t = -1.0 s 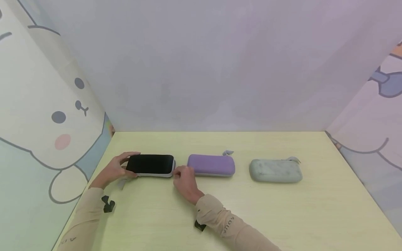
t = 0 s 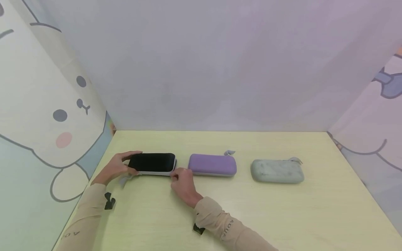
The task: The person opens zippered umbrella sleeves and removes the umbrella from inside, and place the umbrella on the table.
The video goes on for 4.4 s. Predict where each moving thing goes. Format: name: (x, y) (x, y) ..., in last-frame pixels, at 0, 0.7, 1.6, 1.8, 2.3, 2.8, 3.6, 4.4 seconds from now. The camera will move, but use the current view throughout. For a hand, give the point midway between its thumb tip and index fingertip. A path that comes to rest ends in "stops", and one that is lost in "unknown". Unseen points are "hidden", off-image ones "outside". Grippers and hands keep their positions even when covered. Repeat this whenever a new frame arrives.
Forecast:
right hand: (171, 178) (166, 180) (166, 183) (164, 183) (157, 185) (149, 183) (138, 182) (140, 182)

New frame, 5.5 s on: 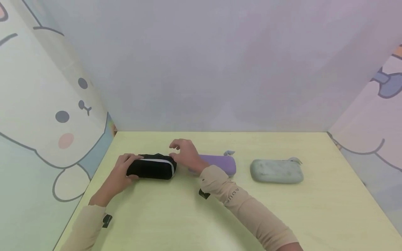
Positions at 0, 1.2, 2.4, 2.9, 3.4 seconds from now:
black zippered umbrella case: (151, 168) (149, 178) (150, 174) stops
folded black umbrella: (155, 156) (151, 164) (151, 151) (159, 144) (161, 143)
left hand: (136, 169) (131, 184) stops
right hand: (168, 152) (161, 167) (160, 156) (167, 147) (170, 143)

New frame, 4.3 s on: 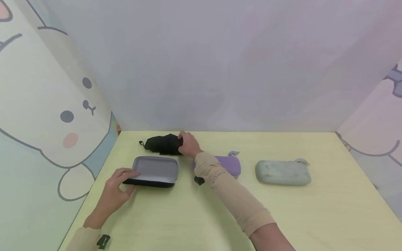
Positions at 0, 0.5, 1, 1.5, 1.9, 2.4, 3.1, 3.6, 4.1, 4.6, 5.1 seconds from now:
left hand: (134, 183) (141, 191) (149, 191) (163, 176) (177, 170) (192, 164) (205, 166) stops
right hand: (179, 144) (190, 140) (197, 140) (209, 142) (221, 142) (238, 144) (238, 156) (235, 155) stops

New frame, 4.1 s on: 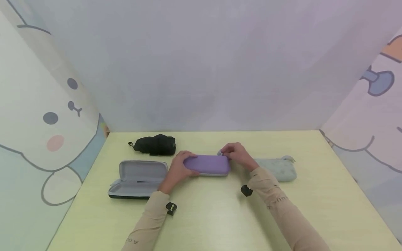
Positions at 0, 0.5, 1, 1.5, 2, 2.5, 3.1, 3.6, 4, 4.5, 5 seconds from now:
right hand: (224, 155) (224, 156) (224, 156) (225, 156) (227, 157) (230, 159) (231, 160) (233, 161) (233, 163) stops

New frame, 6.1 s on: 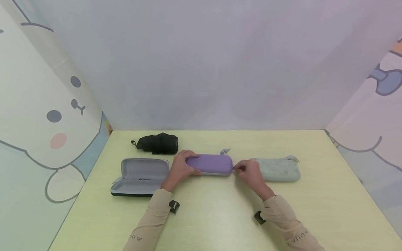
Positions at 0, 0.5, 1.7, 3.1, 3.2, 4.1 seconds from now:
right hand: (237, 171) (237, 172) (235, 176) (228, 181) (226, 180) (219, 180)

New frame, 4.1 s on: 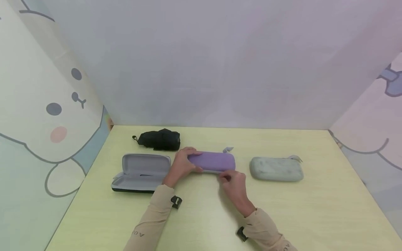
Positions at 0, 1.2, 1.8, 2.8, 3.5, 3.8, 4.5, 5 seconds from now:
left hand: (202, 163) (202, 163) (202, 163) (200, 164) (202, 167) (203, 169) (206, 171) (207, 172)
right hand: (221, 178) (212, 178) (206, 177) (207, 177) (213, 178) (215, 177) (220, 174) (220, 172)

